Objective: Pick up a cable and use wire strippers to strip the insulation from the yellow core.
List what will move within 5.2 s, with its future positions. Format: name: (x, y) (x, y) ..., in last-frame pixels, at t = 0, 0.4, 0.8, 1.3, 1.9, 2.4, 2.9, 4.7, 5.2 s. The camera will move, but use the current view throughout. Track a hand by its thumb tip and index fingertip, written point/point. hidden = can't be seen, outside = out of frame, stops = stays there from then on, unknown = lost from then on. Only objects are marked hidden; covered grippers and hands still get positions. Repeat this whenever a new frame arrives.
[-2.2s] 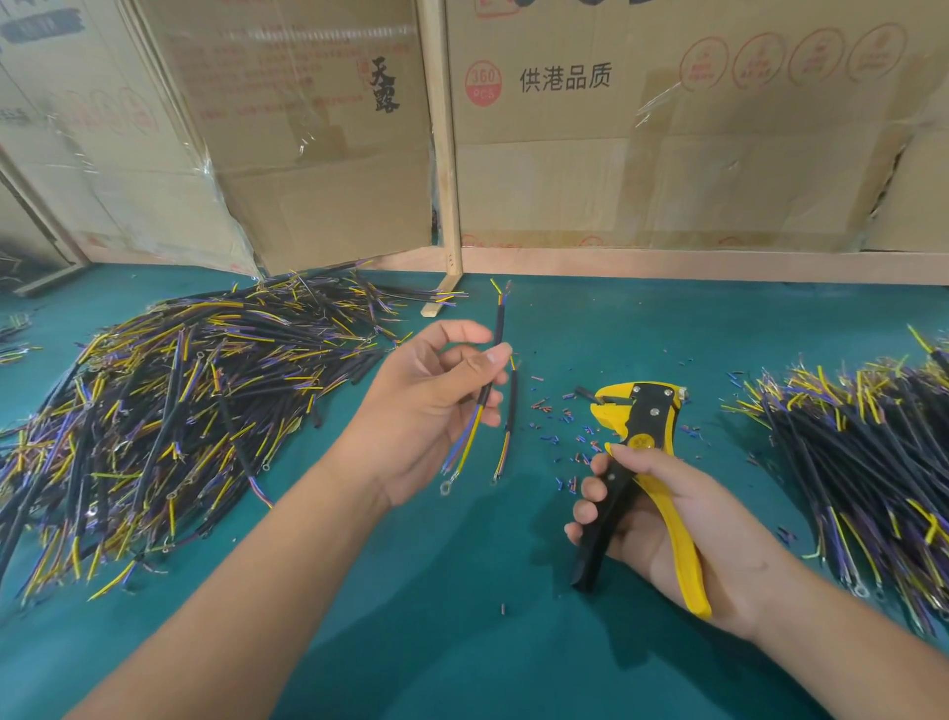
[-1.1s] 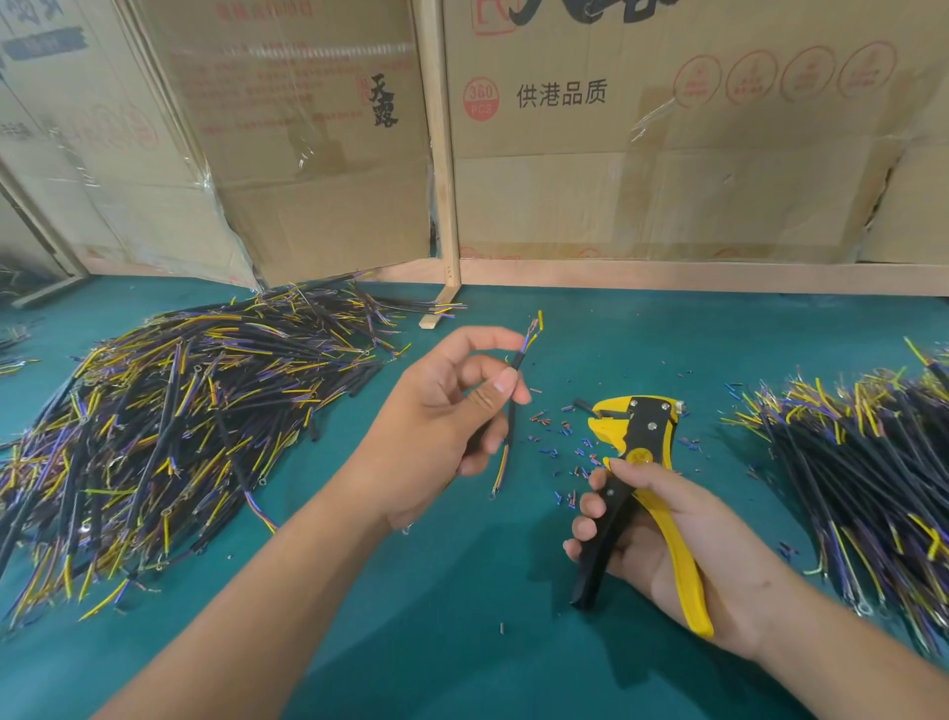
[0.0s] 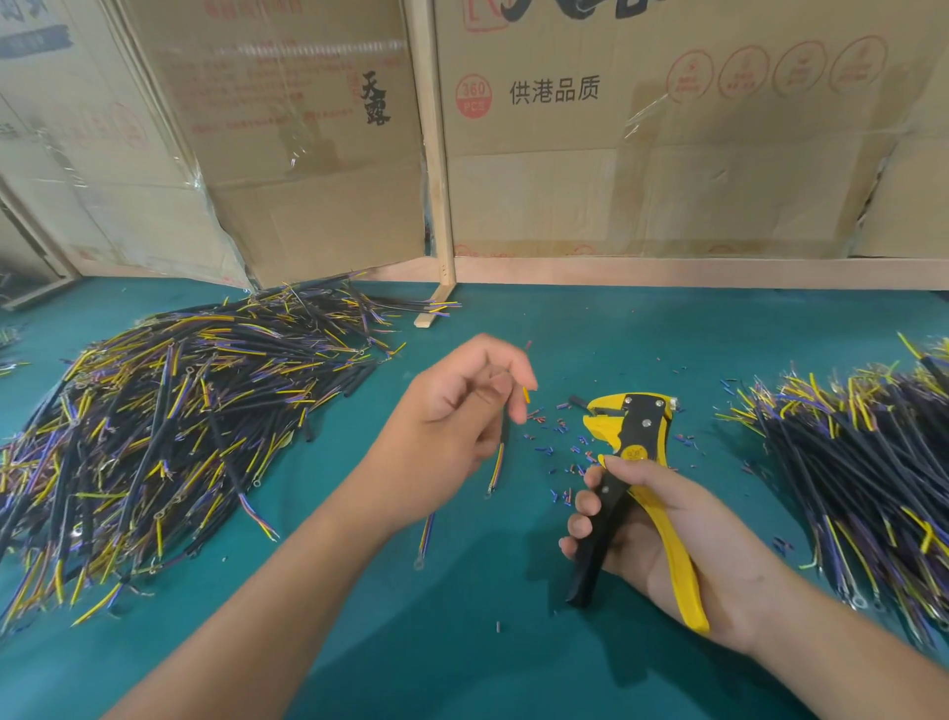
yellow and black wire stripper: (635, 463) (634, 463) (633, 463) (635, 462) (644, 463) (668, 447) (671, 458) hidden hidden
black cable with colored cores: (467, 445) (481, 425) (483, 422) (517, 439) (565, 499) (553, 469) (555, 467) hidden hidden
left hand: (508, 376)/(534, 386) (559, 410)/(538, 427) (529, 410)/(545, 404) (543, 448)/(547, 397) (608, 505)/(619, 432) (620, 480)/(605, 470) (602, 468)/(607, 465) unknown
right hand: (594, 462)/(583, 486) (594, 462)/(583, 486) (586, 469)/(580, 488) (591, 468)/(576, 480) (590, 480)/(575, 472) (611, 458)/(608, 465) (602, 468)/(597, 476) unknown

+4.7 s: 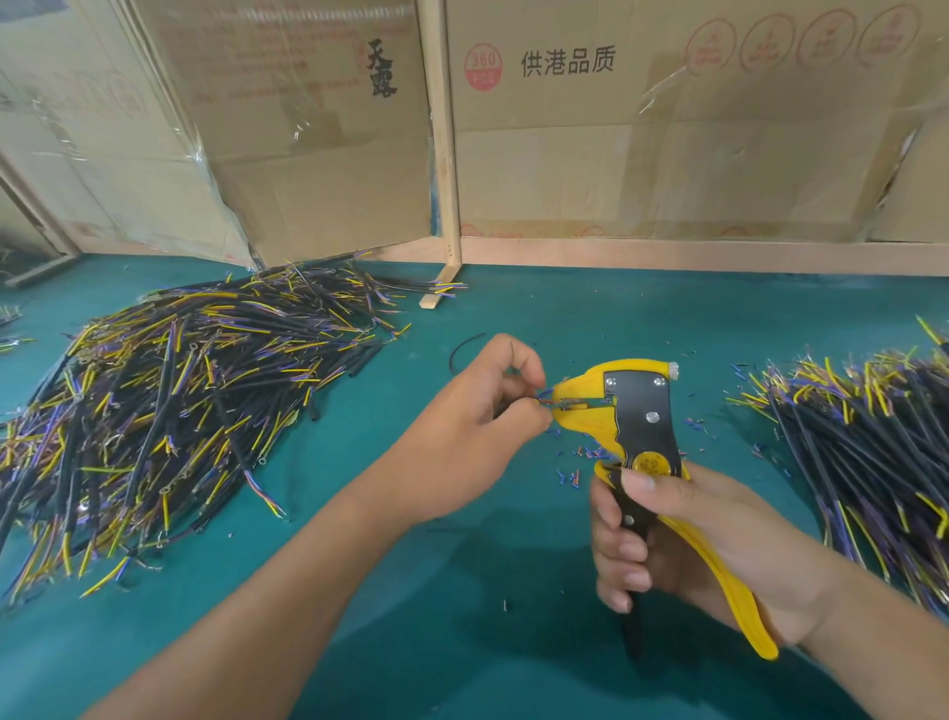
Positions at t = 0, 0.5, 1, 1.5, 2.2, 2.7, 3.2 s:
yellow and black wire stripper: hidden hidden hidden (667, 441) (655, 467) (653, 481) (650, 490)

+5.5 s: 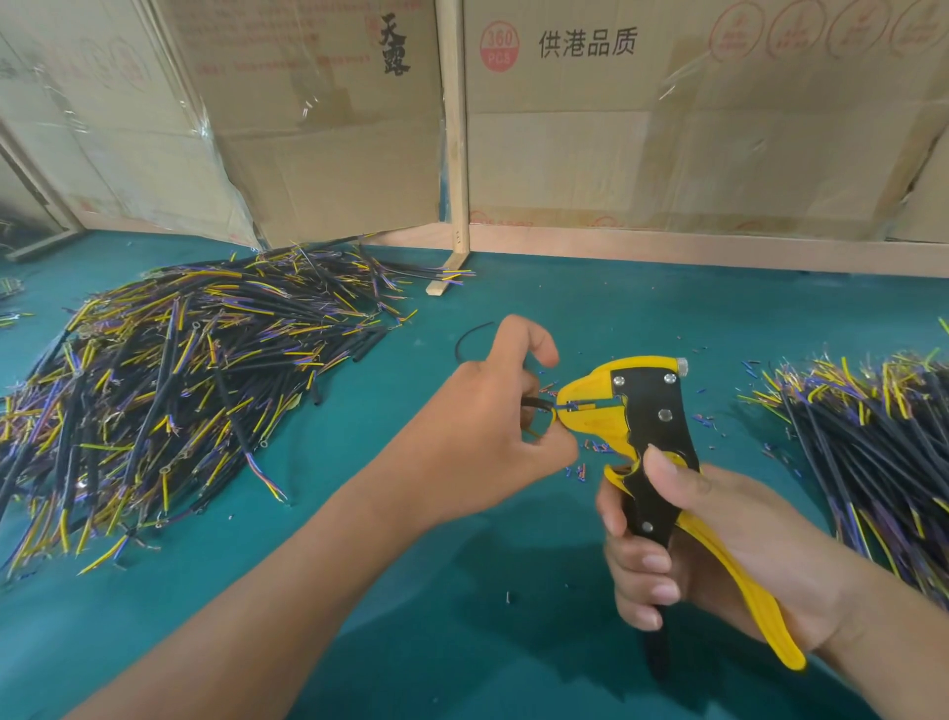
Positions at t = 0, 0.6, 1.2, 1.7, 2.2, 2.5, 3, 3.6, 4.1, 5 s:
yellow and black wire stripper: (664, 472) (669, 455) (654, 446) (657, 445) (649, 461) (647, 452) stops
black cable with colored cores: (531, 402) (532, 397) (508, 397) (639, 423) hidden hidden hidden hidden hidden hidden
black cable with colored cores: (239, 438) (239, 438) (239, 438) (239, 438) (239, 438) (231, 444) (218, 455) (255, 417) (546, 385) (552, 351)
left hand: (560, 424)/(548, 366) (577, 445)/(555, 385) (537, 385)/(520, 408) (653, 329)/(654, 382) (801, 344)/(802, 333) (395, 338)/(385, 347) (236, 418)/(260, 416) (252, 400)/(266, 404) (541, 401)/(524, 392) (519, 370)/(552, 350)
right hand: (610, 435)/(588, 517) (656, 440)/(611, 508) (628, 413)/(578, 464) (627, 411)/(584, 467) (623, 423)/(586, 461) (617, 429)/(577, 467) (620, 428)/(576, 463) (621, 431)/(575, 464) (613, 435)/(574, 468) (611, 433)/(570, 468)

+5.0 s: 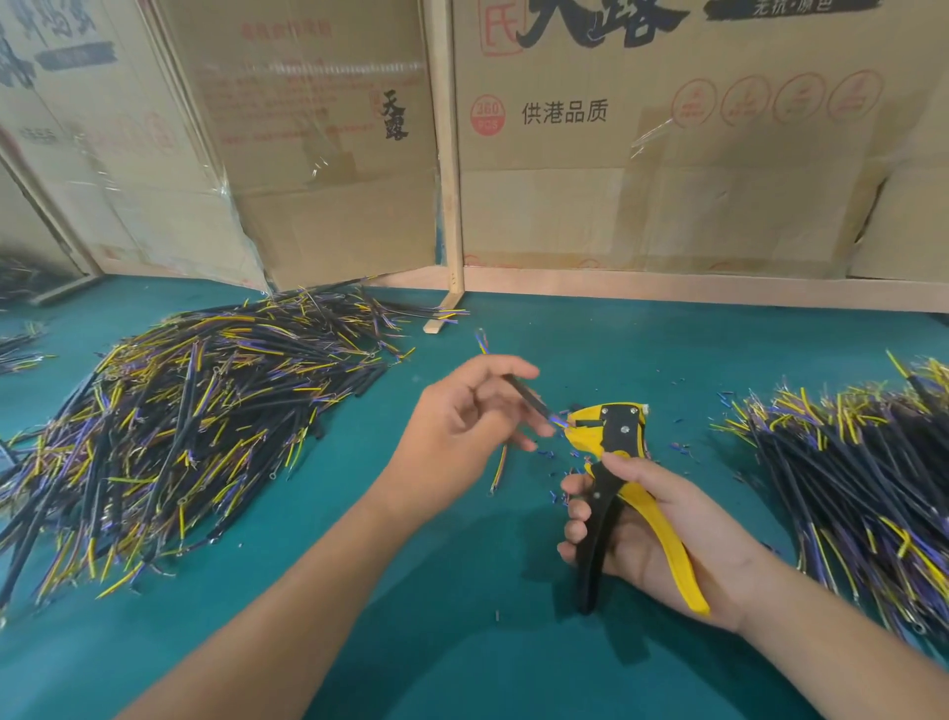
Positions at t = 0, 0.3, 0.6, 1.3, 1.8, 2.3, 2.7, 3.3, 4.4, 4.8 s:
yellow and black wire stripper: (617, 475) (616, 470) (615, 470) (614, 471) (614, 470) (614, 470) (613, 469) (645, 455) (658, 459) (679, 443)
black cable with colored cores: (522, 390) (521, 394) (525, 405) (489, 420) (489, 430) (482, 424) (489, 415) (525, 451) (547, 470) (545, 466)
left hand: (504, 404)/(532, 386) (527, 410)/(504, 445) (528, 436)/(525, 450) (529, 384)/(495, 432) (522, 383)/(535, 381) (524, 396)/(524, 400) (527, 417)/(523, 411) (543, 452)/(556, 433) (573, 474)/(578, 455) (568, 472)/(572, 455)
right hand: (588, 461)/(554, 494) (588, 460)/(554, 493) (587, 462)/(551, 494) (587, 468)/(552, 497) (586, 467)/(550, 495) (586, 467)/(553, 495) (589, 466)/(553, 495) (593, 467)/(570, 462) (604, 471)/(599, 480) (619, 446)/(621, 464)

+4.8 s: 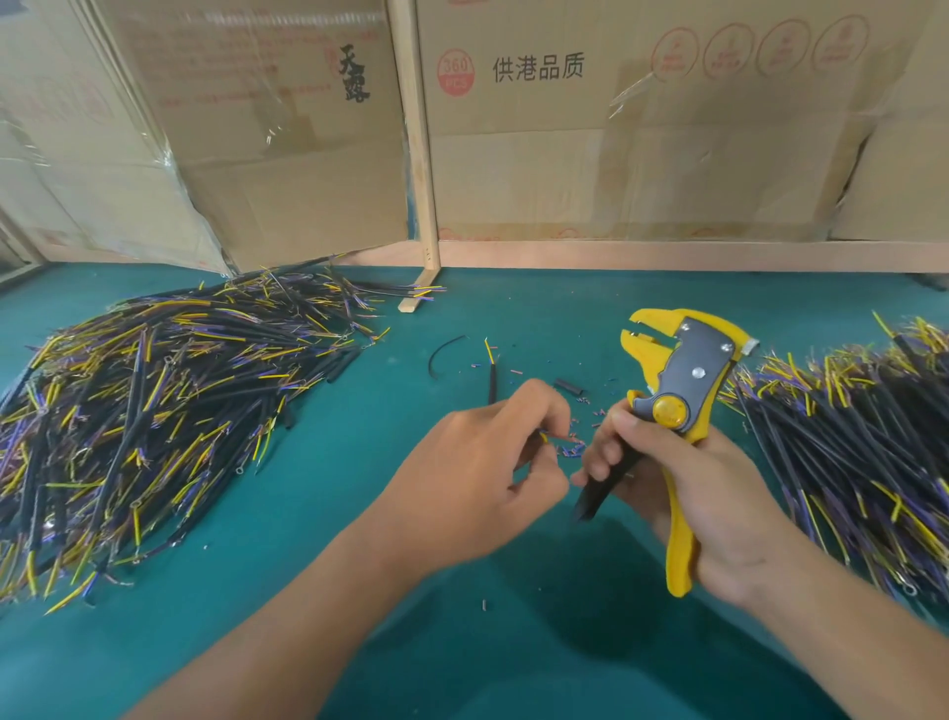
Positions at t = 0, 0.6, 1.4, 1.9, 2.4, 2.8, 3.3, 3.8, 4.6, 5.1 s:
yellow and black wire stripper: (670, 416) (636, 438) (643, 430) (617, 455) (615, 473) (616, 478) (628, 469) (622, 445) (616, 476) (616, 481)
black cable with colored cores: (528, 450) (544, 475) (536, 464) (484, 418) (488, 415) (492, 418) (499, 419) (479, 410) (477, 417) (482, 423)
left hand: (554, 452)/(558, 433) (557, 472)/(573, 457) (555, 471)/(566, 448) (507, 415)/(514, 393) (513, 419)/(515, 395) (511, 419)/(509, 390) (517, 422)/(513, 393) (509, 400)/(499, 384) (508, 420)/(507, 384) (510, 427)/(514, 387)
right hand: (606, 422)/(610, 440) (590, 463)/(568, 465) (592, 448)/(587, 459) (572, 488)/(563, 500) (568, 507)/(562, 522) (562, 485)/(565, 537) (579, 456)/(602, 527) (588, 455)/(555, 467) (575, 506)/(554, 519) (568, 500)/(558, 534)

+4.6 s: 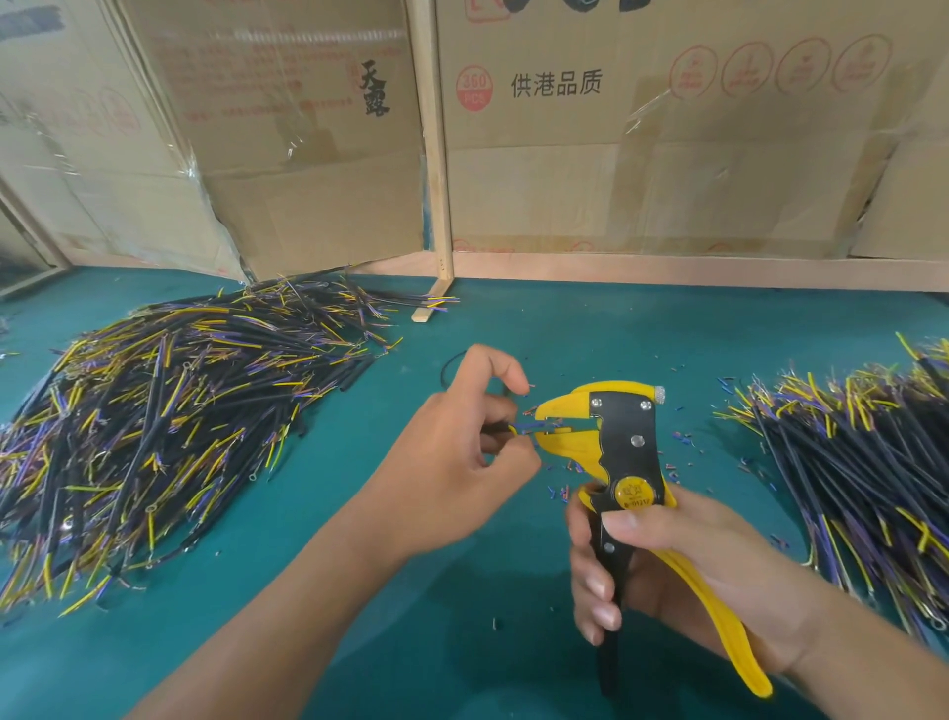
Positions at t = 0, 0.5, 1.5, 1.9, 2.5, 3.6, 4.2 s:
yellow and black wire stripper: (633, 497) (633, 503) (642, 497) (631, 480) (620, 462) (616, 474) (610, 476)
left hand: (523, 436)/(523, 400) (525, 443)/(530, 403) (527, 461)/(531, 411) (512, 458)/(523, 403) (515, 407)/(504, 429) (598, 277)/(579, 248) (290, 388)/(272, 382)
right hand: (591, 527)/(569, 539) (584, 521)/(573, 555) (612, 490)/(594, 557) unknown

